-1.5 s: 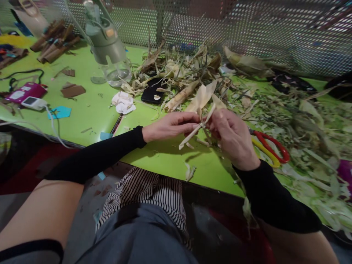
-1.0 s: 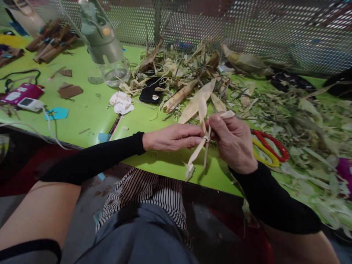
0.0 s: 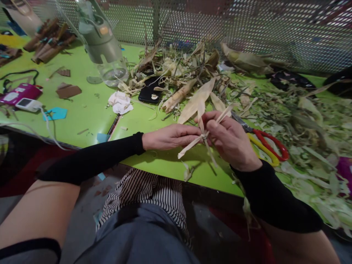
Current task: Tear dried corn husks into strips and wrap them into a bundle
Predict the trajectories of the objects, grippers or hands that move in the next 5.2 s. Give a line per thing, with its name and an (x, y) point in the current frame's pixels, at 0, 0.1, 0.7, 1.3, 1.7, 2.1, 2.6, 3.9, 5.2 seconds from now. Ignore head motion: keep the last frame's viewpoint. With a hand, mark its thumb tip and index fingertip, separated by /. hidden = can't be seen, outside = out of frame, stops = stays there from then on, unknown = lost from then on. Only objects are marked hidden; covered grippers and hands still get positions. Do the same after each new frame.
knotted bundle of corn husk strips: (204, 136) (202, 125) (195, 116) (194, 113) (190, 114) (190, 118) stops
left hand: (204, 140)/(203, 147) (203, 127)/(202, 136) (198, 111)/(193, 124) (190, 118)/(194, 117) (191, 111)/(191, 112) (195, 116)/(191, 114) (195, 118)/(193, 117) (192, 116)/(189, 115) (195, 116)/(191, 120)
right hand: (206, 117)/(197, 124) (215, 112)/(200, 130) (191, 135)/(208, 148) (194, 119)/(198, 128) (201, 115)/(202, 112) (189, 129)/(182, 129) (180, 134)/(180, 118) (193, 122)/(192, 118) (194, 119)/(199, 115)

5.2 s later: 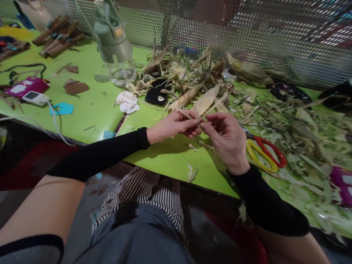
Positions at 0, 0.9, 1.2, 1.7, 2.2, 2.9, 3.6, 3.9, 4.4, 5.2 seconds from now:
knotted bundle of corn husk strips: (198, 122) (195, 128) (199, 128) (200, 125) (195, 129) (193, 128) (202, 129) (200, 130) stops
left hand: (201, 120)/(197, 124) (200, 132)/(195, 137) (202, 128)/(196, 133) (202, 127)/(197, 133) (202, 134)/(199, 139) (202, 142)/(198, 145) (206, 130)/(202, 145) (204, 137)/(199, 150) (205, 134)/(203, 142) (198, 134)/(203, 133)
right hand: (200, 122)/(205, 119) (195, 129)/(196, 131) (209, 120)/(207, 116) (203, 121)/(202, 124) (195, 131)/(190, 129) (195, 130)/(192, 130) (204, 123)/(196, 119) (197, 130)/(195, 131) (201, 129)/(201, 129) (199, 132)/(201, 133)

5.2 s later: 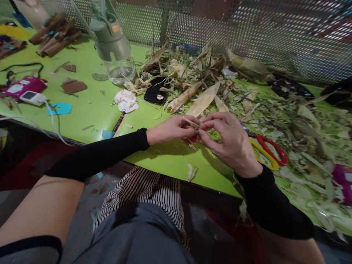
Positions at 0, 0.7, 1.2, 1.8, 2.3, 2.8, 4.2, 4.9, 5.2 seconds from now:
knotted bundle of corn husk strips: (197, 128) (197, 128) (200, 129) (203, 126) (202, 123) (203, 110) (194, 108) (196, 104) (200, 107)
left hand: (198, 133)/(202, 131) (200, 135)/(202, 133) (202, 134)/(201, 136) (205, 132)/(203, 132) (206, 127)/(207, 127) (202, 110)/(205, 106) (192, 111)/(191, 119) (195, 109)/(195, 112) (197, 110)/(196, 114)
right hand: (199, 130)/(200, 131) (201, 130)/(197, 132) (203, 128)/(201, 131) (205, 125)/(207, 119) (206, 124)/(204, 121) (203, 113)/(204, 124) (195, 106)/(192, 107) (199, 101)/(200, 108) (204, 100)/(199, 106)

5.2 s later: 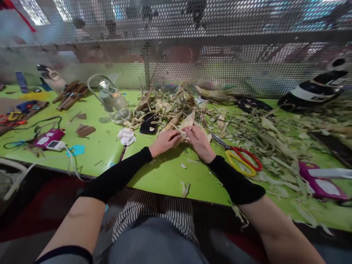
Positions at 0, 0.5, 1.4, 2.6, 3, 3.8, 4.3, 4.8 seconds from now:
knotted bundle of corn husk strips: (183, 133) (182, 134) (181, 137) (178, 134) (179, 134) (181, 138) (182, 138) (185, 139)
left hand: (180, 135)/(181, 138) (184, 139)/(182, 138) (185, 140)/(181, 144) (180, 130)/(177, 134) (180, 134)/(176, 132) (180, 141)/(179, 143) (183, 142)/(184, 140) (190, 146)/(181, 149)
right hand: (183, 128)/(182, 131) (180, 132)/(182, 129) (182, 130)/(186, 137) (179, 132)/(185, 142) (178, 133)/(183, 140) (177, 136)/(181, 136) (179, 133)/(185, 136) (181, 131)/(188, 133)

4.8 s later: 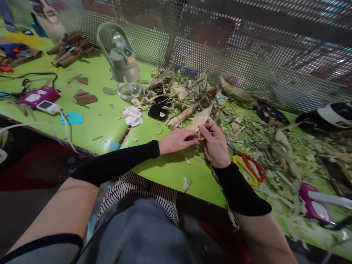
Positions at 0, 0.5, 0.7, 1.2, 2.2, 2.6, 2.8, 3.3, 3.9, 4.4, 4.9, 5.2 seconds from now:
knotted bundle of corn husk strips: (199, 135) (197, 132) (194, 130) (193, 130) (197, 130) (196, 127) (197, 126) (200, 125) (190, 124) (189, 124) (190, 125) (194, 129)
left hand: (202, 143)/(191, 144) (201, 132)/(196, 134) (197, 128)/(194, 130) (195, 127)/(192, 128) (200, 131)/(196, 128) (191, 124)/(193, 124) (197, 127)/(192, 123) (198, 129)/(199, 124) (192, 117)/(200, 118) (191, 123)/(194, 121) (190, 126)/(193, 123) (192, 131)/(193, 127)
right hand: (198, 124)/(202, 129) (197, 125)/(201, 128) (195, 127)/(195, 132) (190, 132)/(193, 133) unknown

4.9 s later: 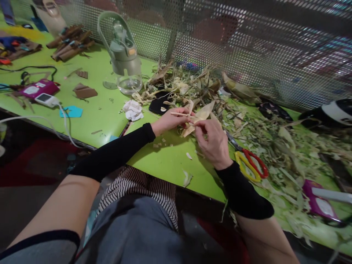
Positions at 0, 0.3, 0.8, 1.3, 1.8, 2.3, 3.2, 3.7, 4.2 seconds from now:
knotted bundle of corn husk strips: (192, 120) (196, 123) (195, 121) (194, 124) (196, 124) (196, 121) (196, 122) (196, 124) (199, 123)
left hand: (192, 120)/(195, 117) (194, 126)/(195, 121) (197, 119)/(192, 117) (196, 130)/(195, 128) (200, 133)/(193, 132) (199, 120)/(195, 121) (201, 124)/(196, 127) (199, 125)/(197, 127) (199, 123)/(199, 127)
right hand: (196, 127)/(193, 129) (199, 124)/(200, 125) (195, 124)/(198, 123) (192, 127)/(197, 123) (196, 124)/(203, 123) (197, 122)/(198, 124) (200, 121)/(197, 121) (197, 124)/(198, 124) (198, 122)/(199, 117)

